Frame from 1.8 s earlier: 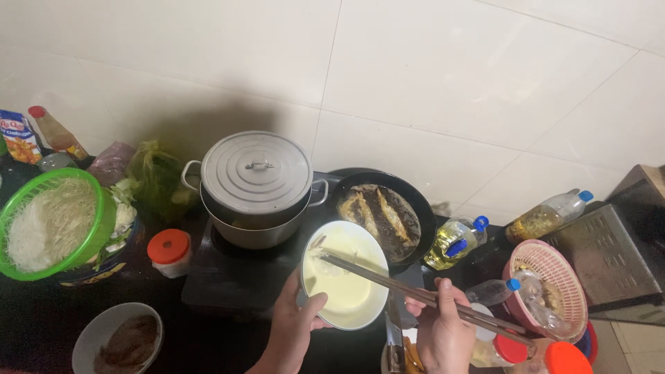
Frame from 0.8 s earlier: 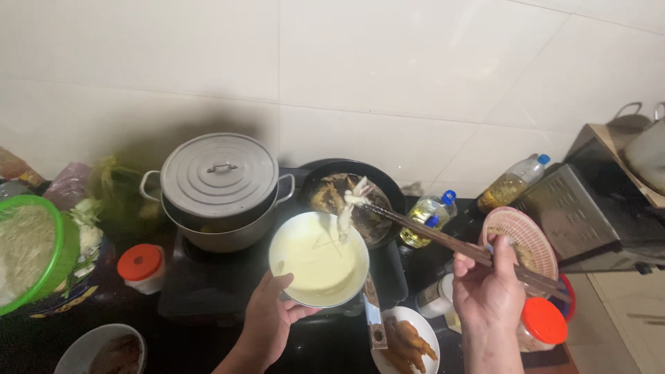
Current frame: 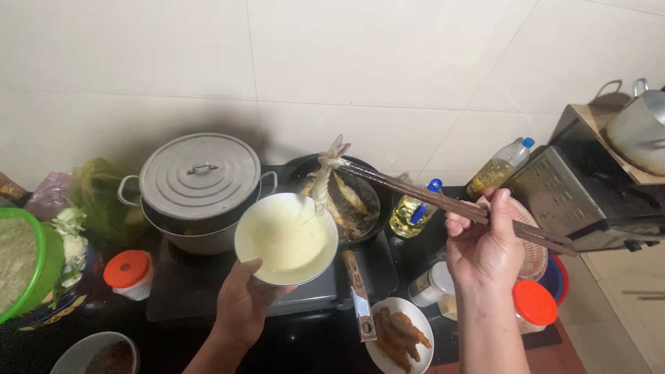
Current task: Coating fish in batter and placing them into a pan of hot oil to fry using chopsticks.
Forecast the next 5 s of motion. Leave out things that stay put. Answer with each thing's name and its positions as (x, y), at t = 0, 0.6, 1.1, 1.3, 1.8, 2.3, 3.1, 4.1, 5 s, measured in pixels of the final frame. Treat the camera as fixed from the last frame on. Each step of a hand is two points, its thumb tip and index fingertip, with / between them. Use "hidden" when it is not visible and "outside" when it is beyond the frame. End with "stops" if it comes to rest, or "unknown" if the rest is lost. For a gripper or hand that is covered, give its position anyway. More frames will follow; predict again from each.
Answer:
white bowl of batter: (286, 239) (295, 236) (297, 237) (298, 237) (306, 237) (292, 233) (281, 250) (271, 293) (247, 286)
long wooden chopsticks: (455, 207) (462, 200) (471, 195) (480, 182) (513, 136) (500, 178) (458, 220) (434, 173) (336, 306)
batter-coated fish piece: (323, 179) (330, 176) (333, 172) (338, 161) (347, 114) (379, 159) (360, 215) (338, 203) (338, 203)
left hand: (258, 260)/(267, 244) (268, 261)/(275, 248) (272, 263)/(278, 254) (272, 260)/(278, 249) (282, 258)/(288, 250) (268, 255)/(273, 241) (256, 271)/(257, 255) (247, 317)/(242, 306) (221, 310)/(225, 305)
right hand: (504, 191)/(488, 193) (516, 186)/(512, 201) (525, 179)/(515, 188) (541, 168)/(526, 177) (591, 124)/(563, 132) (550, 165)/(535, 172) (467, 201)/(467, 216) (428, 155)/(424, 158) (324, 316)/(323, 307)

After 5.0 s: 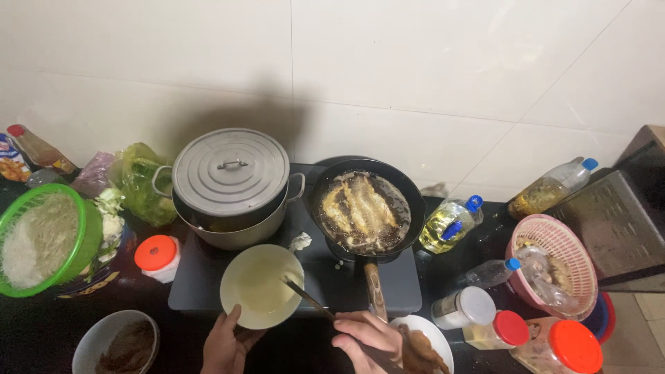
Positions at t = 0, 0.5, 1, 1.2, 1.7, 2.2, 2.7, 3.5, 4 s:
long wooden chopsticks: (348, 327) (381, 311) (456, 263) (485, 262) (484, 253) (488, 251) (488, 255) (502, 255) (463, 264)
crumpled white tissue: (300, 242) (300, 242) (316, 248) (323, 251) (338, 257) (341, 266) (349, 272) (329, 266) (332, 262)
left hand: (234, 306)/(239, 301) (254, 292)/(256, 286) (309, 244)/(306, 246) (306, 247)/(307, 255) (333, 270)/(332, 275) (337, 279)/(339, 271) (338, 272)/(339, 278) (335, 285)/(327, 258) unknown
right hand: (334, 336)/(334, 326) (397, 296)/(386, 299) (514, 266)/(490, 266) (547, 268)/(525, 268) (538, 252)/(512, 253) (534, 247)/(514, 252) (531, 252)/(514, 256) (523, 245)/(507, 247) (436, 246)/(436, 244)

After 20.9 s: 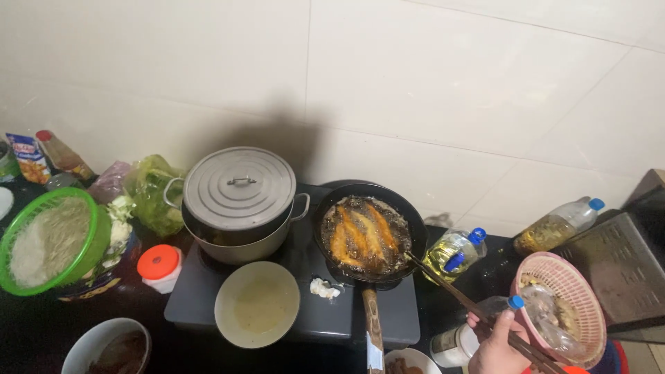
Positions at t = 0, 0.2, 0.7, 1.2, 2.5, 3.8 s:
long wooden chopsticks: (483, 315) (486, 315) (481, 310) (484, 325) (516, 308) (508, 309)
crumpled white tissue: (324, 288) (324, 288) (324, 288) (324, 288) (351, 303) (327, 301)
right hand: (511, 310)/(495, 315) (524, 315)/(507, 311) (527, 321)/(502, 314) (534, 343)/(507, 337) (555, 306)/(533, 310) (509, 292)/(500, 298)

